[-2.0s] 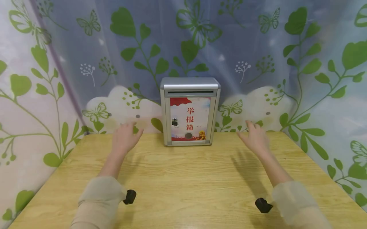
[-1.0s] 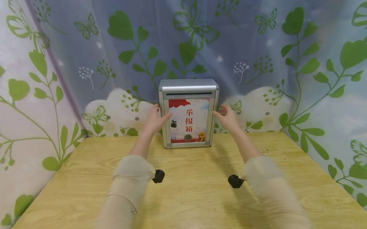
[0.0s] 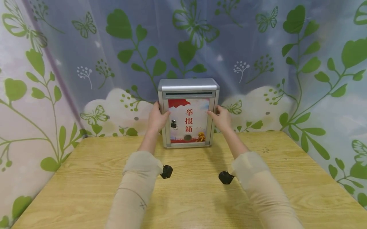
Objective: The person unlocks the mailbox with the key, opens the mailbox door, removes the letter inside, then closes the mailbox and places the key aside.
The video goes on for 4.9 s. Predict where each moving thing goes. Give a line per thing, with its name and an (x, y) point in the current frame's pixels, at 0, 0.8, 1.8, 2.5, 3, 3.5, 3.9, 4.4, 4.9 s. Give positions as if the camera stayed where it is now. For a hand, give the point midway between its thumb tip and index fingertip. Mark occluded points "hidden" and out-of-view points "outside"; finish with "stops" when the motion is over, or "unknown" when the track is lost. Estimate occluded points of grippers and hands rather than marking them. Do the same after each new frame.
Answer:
silver mailbox with hinged door: (188, 114) (191, 116) (197, 122) (200, 127) stops
left hand: (165, 106) (167, 108) (172, 113) (175, 118) (175, 119) (175, 120) (175, 118) (173, 101) (181, 103)
right hand: (209, 111) (212, 114) (220, 119) (222, 125) (223, 125) (224, 126) (224, 125) stops

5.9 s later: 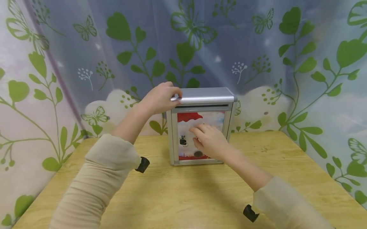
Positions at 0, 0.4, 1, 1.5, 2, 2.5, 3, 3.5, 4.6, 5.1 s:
black-headed keys: (183, 141) (182, 141) (183, 140) (183, 139) (184, 141) (186, 143) (188, 147) (193, 152) (205, 163) (215, 168)
right hand: (192, 133) (182, 144) (181, 142) (181, 139) (181, 140) (183, 143) (185, 147) (188, 151) (203, 162) (212, 165)

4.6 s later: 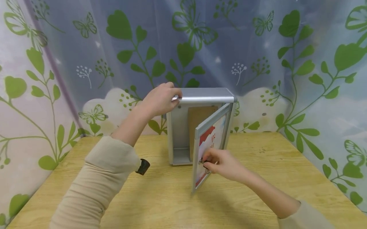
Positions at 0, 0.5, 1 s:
black-headed keys: (205, 163) (215, 168) (226, 172)
right hand: (203, 162) (211, 165) (223, 167)

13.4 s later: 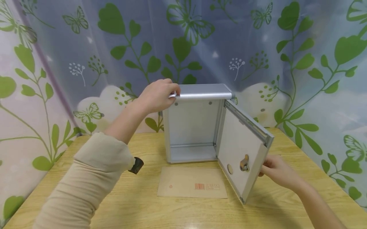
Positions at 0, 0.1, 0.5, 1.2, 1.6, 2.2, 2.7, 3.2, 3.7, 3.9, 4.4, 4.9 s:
black-headed keys: hidden hidden (249, 170) (233, 167) (223, 167) (213, 165) (204, 161) (195, 157) (191, 154) (189, 152) (184, 146) (181, 141)

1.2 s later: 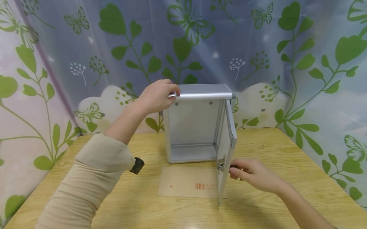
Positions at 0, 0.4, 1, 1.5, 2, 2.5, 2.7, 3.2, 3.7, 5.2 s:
black-headed keys: (233, 167) (224, 167) (213, 165) (204, 161) (196, 157) (191, 153) (189, 151) (184, 146) (182, 141) (180, 138)
right hand: (228, 169) (219, 169) (210, 167) (202, 165) (195, 161) (191, 158) (190, 156) (185, 151) (182, 146) (181, 140)

